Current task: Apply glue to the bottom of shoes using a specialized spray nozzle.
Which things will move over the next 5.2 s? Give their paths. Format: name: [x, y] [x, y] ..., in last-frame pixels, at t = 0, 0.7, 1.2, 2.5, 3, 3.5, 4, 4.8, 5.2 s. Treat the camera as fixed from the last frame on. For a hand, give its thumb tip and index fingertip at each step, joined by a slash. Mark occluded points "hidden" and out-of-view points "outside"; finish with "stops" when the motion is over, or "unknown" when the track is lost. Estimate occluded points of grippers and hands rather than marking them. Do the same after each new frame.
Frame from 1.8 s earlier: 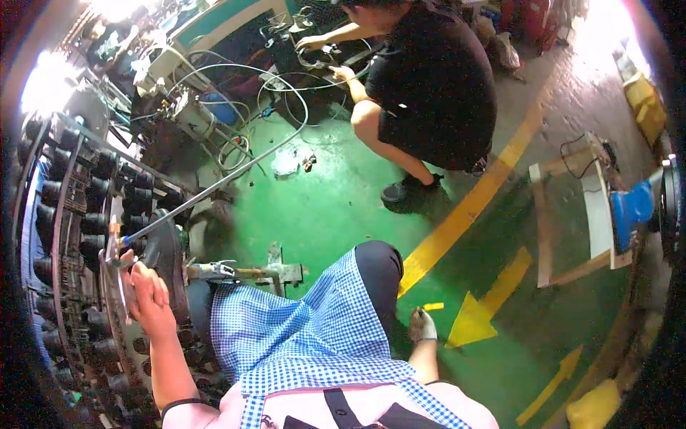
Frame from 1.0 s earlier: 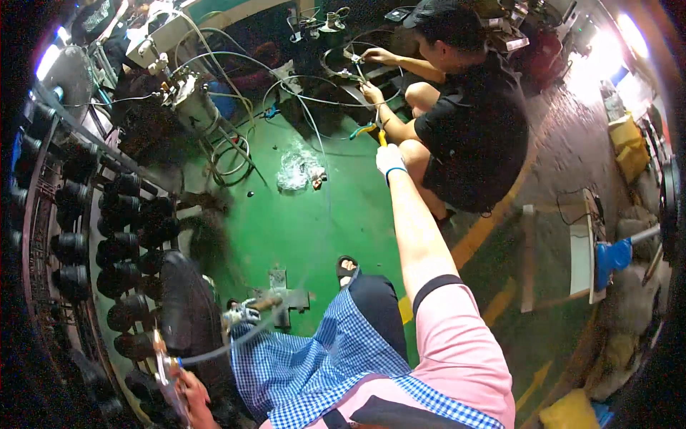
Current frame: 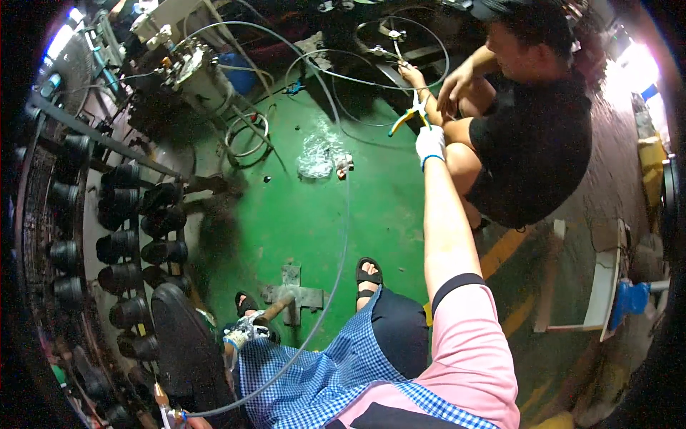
metal glue spray gun with hose: [167, 412] [187, 419] [270, 428] [256, 356] [271, 359] [302, 392] [299, 413] [312, 427] [323, 424]
yellow and green handled pliers: [415, 110] [403, 60] hidden hidden hidden hidden hidden hidden hidden
black leather loafer: [189, 352] [189, 352] [189, 352] [203, 372] [202, 407] [209, 413] [214, 418] [226, 424] [233, 423]
left hand: [202, 426]/[191, 406] outside/[189, 409] outside [250, 409]/[200, 396] outside outside outside outside [253, 427]/[260, 426]
right hand: [423, 128]/[424, 131] [412, 106]/[417, 107] outside [245, 373]/[248, 348] [269, 372]/[271, 358] [293, 404]/[287, 389] [289, 425]/[286, 416] outside outside/[315, 426]

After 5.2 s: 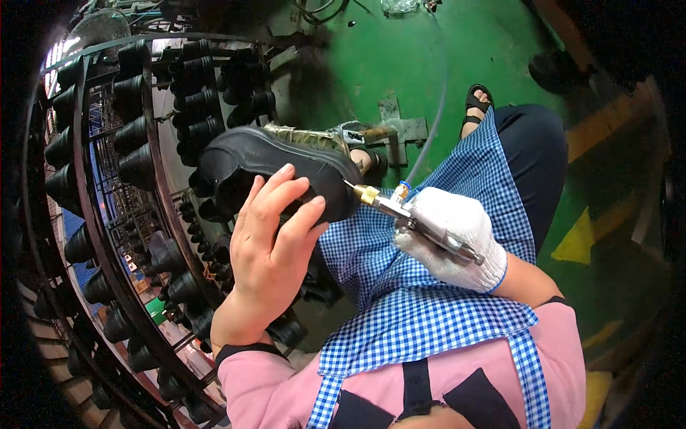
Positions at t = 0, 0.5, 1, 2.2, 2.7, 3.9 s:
metal glue spray gun with hose: [416, 220] [376, 115] [323, 107] [405, 217] [445, 229] [341, 154]
black leather loafer: [273, 166] [294, 143] [270, 170] [285, 194] [297, 199] [270, 155]
tape-wrapped swivel shoe platform: [305, 138] hidden hidden [302, 153] [310, 147] [331, 189]
left hand: [318, 224]/[321, 200] [284, 98]/[257, 79] [240, 78]/[211, 81] [216, 214]/[200, 161] [230, 200]/[218, 194] [298, 246]/[283, 241]
right hand: [392, 241]/[405, 224] [350, 137]/[358, 121] [303, 129]/[319, 119] [387, 244]/[396, 224] [429, 251]/[431, 231] [326, 171]/[331, 157]

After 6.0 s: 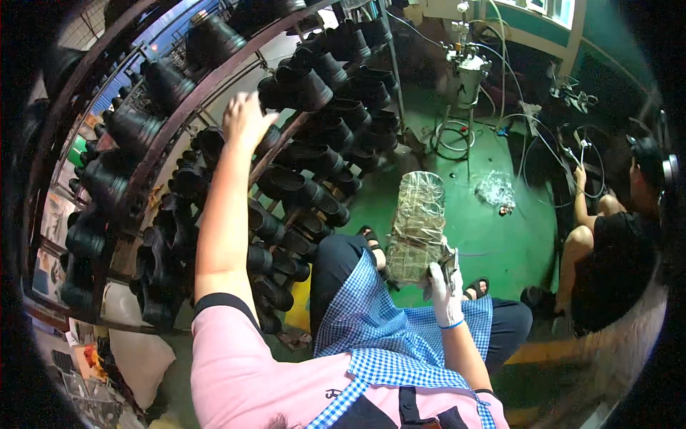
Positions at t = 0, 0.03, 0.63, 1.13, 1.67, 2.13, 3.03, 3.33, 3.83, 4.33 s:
metal glue spray gun with hose: [448, 263] [449, 262] [449, 259] [428, 262] [445, 295] [448, 309] [475, 239] [460, 251] [456, 304] [477, 318]
black leather loafer: [297, 89] [297, 89] [391, 192] [420, 216] [419, 220] [429, 230] [436, 233] [417, 231] [415, 233] [401, 240]
left hand: [276, 115]/[260, 94] [283, 106]/[262, 82] [372, 258]/[368, 237] [384, 285]/[406, 274] [381, 284]/[406, 279] [399, 280]/[423, 277] [466, 189]/[460, 175] [451, 170]/[435, 155] [434, 157]/[426, 154] [371, 194]/[394, 167]
right hand: [433, 267]/[441, 246] [433, 268]/[440, 248] [434, 264]/[443, 239] [418, 268]/[424, 258] [432, 302]/[434, 296] [434, 315]/[441, 315] [467, 244]/[470, 240] [452, 252]/[454, 251] [444, 308]/[451, 307] [469, 328]/[478, 319]

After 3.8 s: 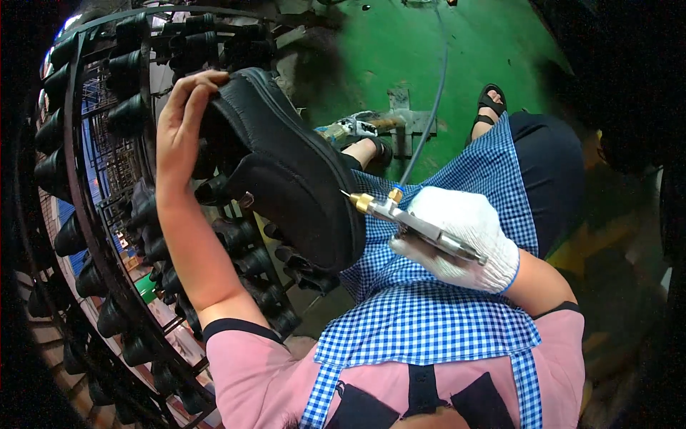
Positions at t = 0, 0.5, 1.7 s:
metal glue spray gun with hose: [413, 222] [460, 230] [328, 142]
black leather loafer: [287, 172] [298, 176] [266, 156]
left hand: [207, 87]/[212, 84] [230, 166]/[201, 140] [303, 245]/[280, 243]
right hand: [391, 245]/[409, 229] [452, 254]/[459, 235] [314, 162]/[322, 144]

